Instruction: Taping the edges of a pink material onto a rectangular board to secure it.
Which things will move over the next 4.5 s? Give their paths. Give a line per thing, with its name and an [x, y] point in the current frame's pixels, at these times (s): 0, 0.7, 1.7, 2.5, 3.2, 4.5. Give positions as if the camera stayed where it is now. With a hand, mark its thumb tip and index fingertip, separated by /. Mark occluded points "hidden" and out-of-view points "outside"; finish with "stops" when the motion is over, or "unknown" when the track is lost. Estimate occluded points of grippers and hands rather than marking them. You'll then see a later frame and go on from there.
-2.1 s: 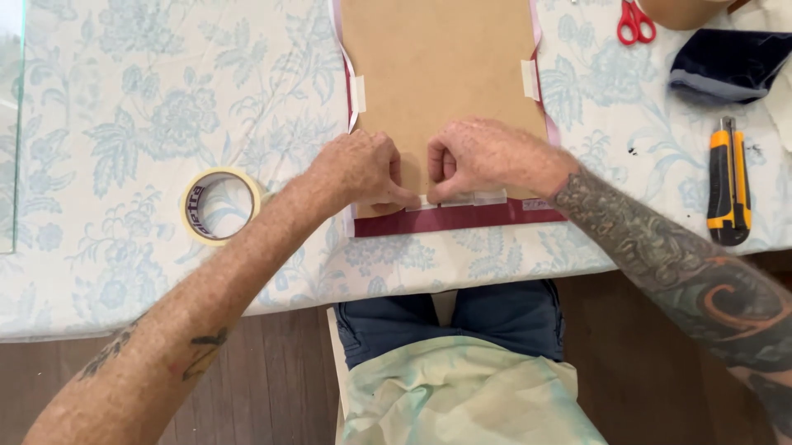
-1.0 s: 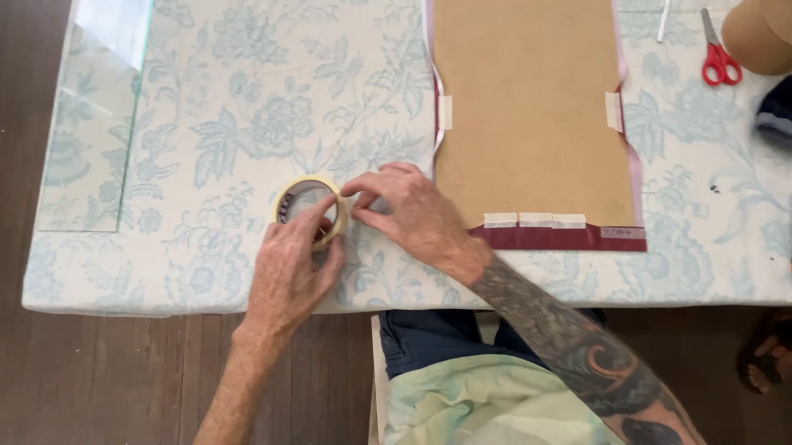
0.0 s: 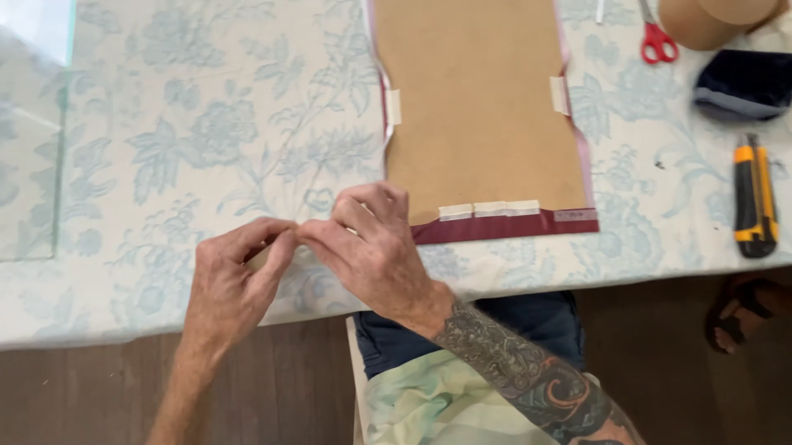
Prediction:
masking tape roll: [257, 255] [246, 202] [248, 210] stops
strip of masking tape: [301, 235] hidden [422, 220] stops
left hand: [292, 232]/[301, 240] [299, 211]/[277, 165] [417, 216]/[407, 223] [412, 216]/[404, 225] [418, 225]/[406, 226] [407, 220]/[402, 227]
right hand: [304, 230]/[304, 232] [433, 290]/[436, 237] [427, 220]/[422, 196] [425, 220]/[436, 220] stops

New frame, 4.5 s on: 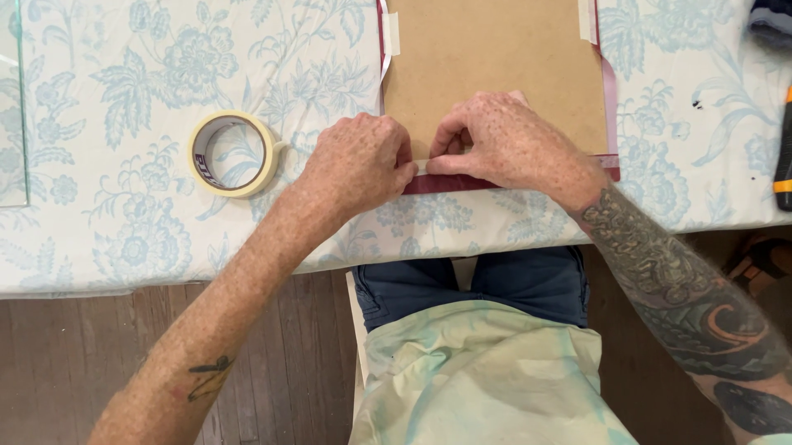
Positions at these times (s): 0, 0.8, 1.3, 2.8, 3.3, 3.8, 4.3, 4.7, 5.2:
left hand: [408, 166]/[402, 173] [396, 165]/[389, 166] [396, 166]/[392, 158] [408, 167]/[396, 155] [405, 186]/[402, 184] [430, 216]/[412, 168] [442, 212]/[421, 168] [376, 199]/[359, 149] [271, 202]/[258, 154]
right hand: [423, 168]/[435, 166] [424, 171]/[442, 164] [432, 169]/[442, 167] [416, 179]/[444, 154] [450, 192]/[430, 178] [461, 188]/[434, 171] [474, 163]/[453, 165] [500, 122]/[474, 113] [287, 166]/[249, 119]

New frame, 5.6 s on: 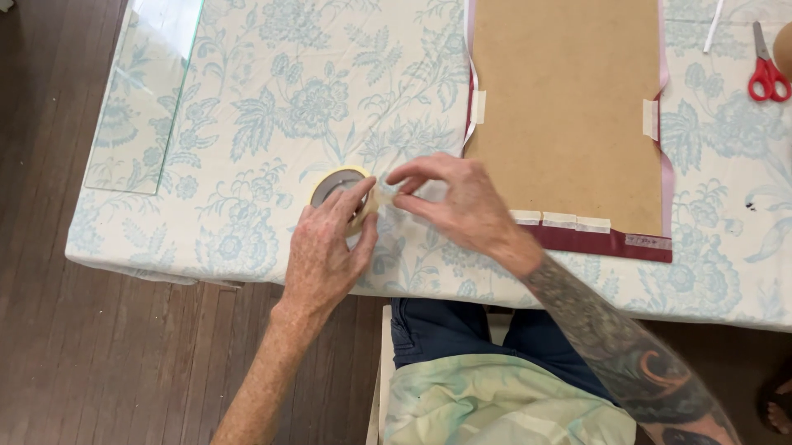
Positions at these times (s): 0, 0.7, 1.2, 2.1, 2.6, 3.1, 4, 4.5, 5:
masking tape roll: [343, 200] [313, 226] [336, 179] stops
strip of masking tape: hidden [339, 215] [462, 237] [465, 212] [463, 210] stops
left hand: [372, 215]/[375, 180] [335, 233]/[340, 230] [378, 197]/[379, 173] [458, 213]/[445, 222] [450, 214]/[447, 220] stops
right hand: [392, 204]/[384, 182] [342, 233]/[348, 217] [461, 246]/[464, 233] [475, 211]/[475, 202] [473, 216]/[471, 206] [468, 217]/[470, 204] stops

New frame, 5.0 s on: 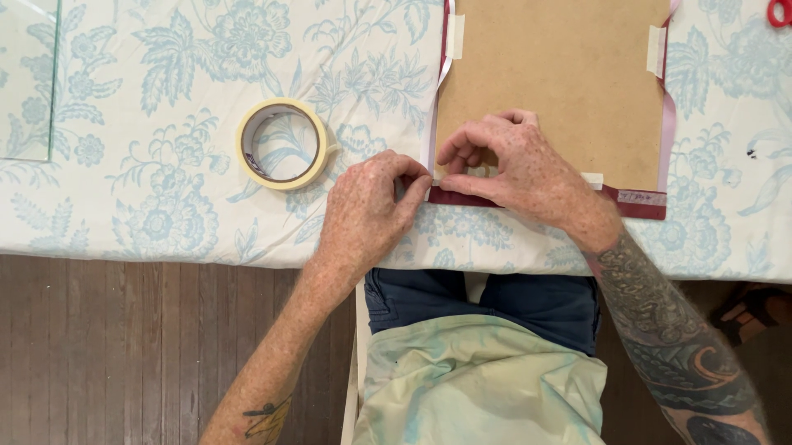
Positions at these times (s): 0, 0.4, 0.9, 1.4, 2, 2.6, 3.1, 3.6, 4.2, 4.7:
left hand: [425, 180]/[423, 184] [430, 183]/[425, 187] [431, 186]/[428, 188] [443, 185]/[432, 186] [436, 178]/[426, 182] [439, 175]/[425, 178] [438, 177]/[427, 180] [439, 175]/[426, 178] [440, 177]/[426, 177] [431, 178]/[425, 178]
right hand: [442, 185]/[445, 168] [438, 185]/[443, 159] [446, 180]/[447, 160] [462, 176]/[447, 157] [444, 181]/[452, 176] [445, 175]/[453, 171] [447, 178]/[454, 172] [449, 179]/[457, 171] [447, 184]/[453, 178] [458, 173]/[457, 167]

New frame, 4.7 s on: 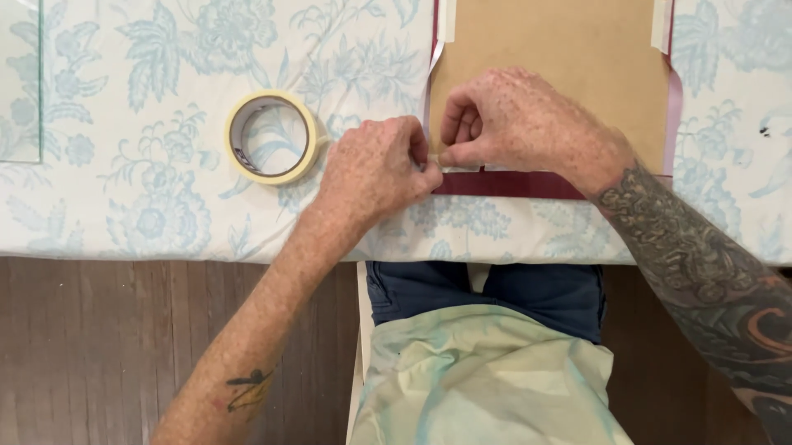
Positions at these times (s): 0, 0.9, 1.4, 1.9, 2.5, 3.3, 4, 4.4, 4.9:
masking tape roll: [272, 136] [272, 136] [272, 136] [272, 136] [272, 136] [272, 136] [295, 146] [418, 195] [420, 212]
left hand: [425, 166]/[419, 166] [417, 201]/[422, 185] [464, 209]/[430, 173] [472, 214]/[431, 180] [467, 192]/[435, 165] [533, 223]/[519, 159] [344, 180]/[331, 140] [448, 241]/[460, 200] [462, 257]/[474, 182]
right hand: [451, 160]/[451, 154] [454, 172]/[447, 171] [434, 158]/[433, 168] [441, 155]/[434, 168] [570, 175]/[552, 153] [615, 238]/[616, 203] [488, 236]/[487, 210] [475, 219]/[478, 172] [507, 212]/[508, 189]

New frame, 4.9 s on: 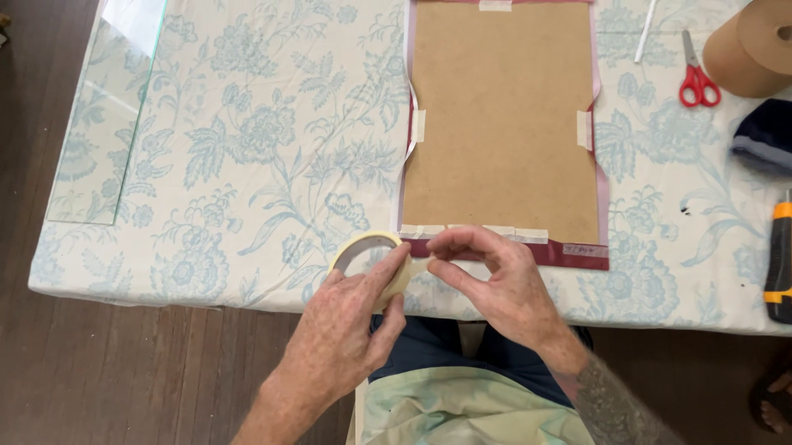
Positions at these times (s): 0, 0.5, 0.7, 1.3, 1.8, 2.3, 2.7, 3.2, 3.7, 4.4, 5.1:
masking tape roll: [370, 266] [394, 254] [411, 251] [403, 246] [386, 255] [312, 209] [332, 208] stops
strip of masking tape: [420, 265] [451, 259] [468, 248] [457, 260] [445, 270] [587, 278] [601, 247] [578, 229] [577, 232] [570, 237] [566, 238]
left hand: [398, 300]/[406, 244] [428, 286]/[438, 256] [446, 279]/[461, 245] [438, 267]/[447, 257] [416, 278]/[434, 265] [348, 231]/[344, 180] [440, 238]/[440, 212] [572, 235]/[569, 231] [567, 234]/[571, 225] [561, 236]/[567, 217] [558, 238]/[567, 218]
right hand: [430, 266]/[431, 250] [465, 258]/[473, 239] [460, 271]/[476, 223] [464, 262]/[466, 247] [432, 272]/[431, 259] [588, 287]/[596, 285] [606, 253]/[606, 245] [579, 242]/[586, 219] [576, 236]/[594, 227] [570, 238]/[586, 231] [571, 243]/[581, 227]

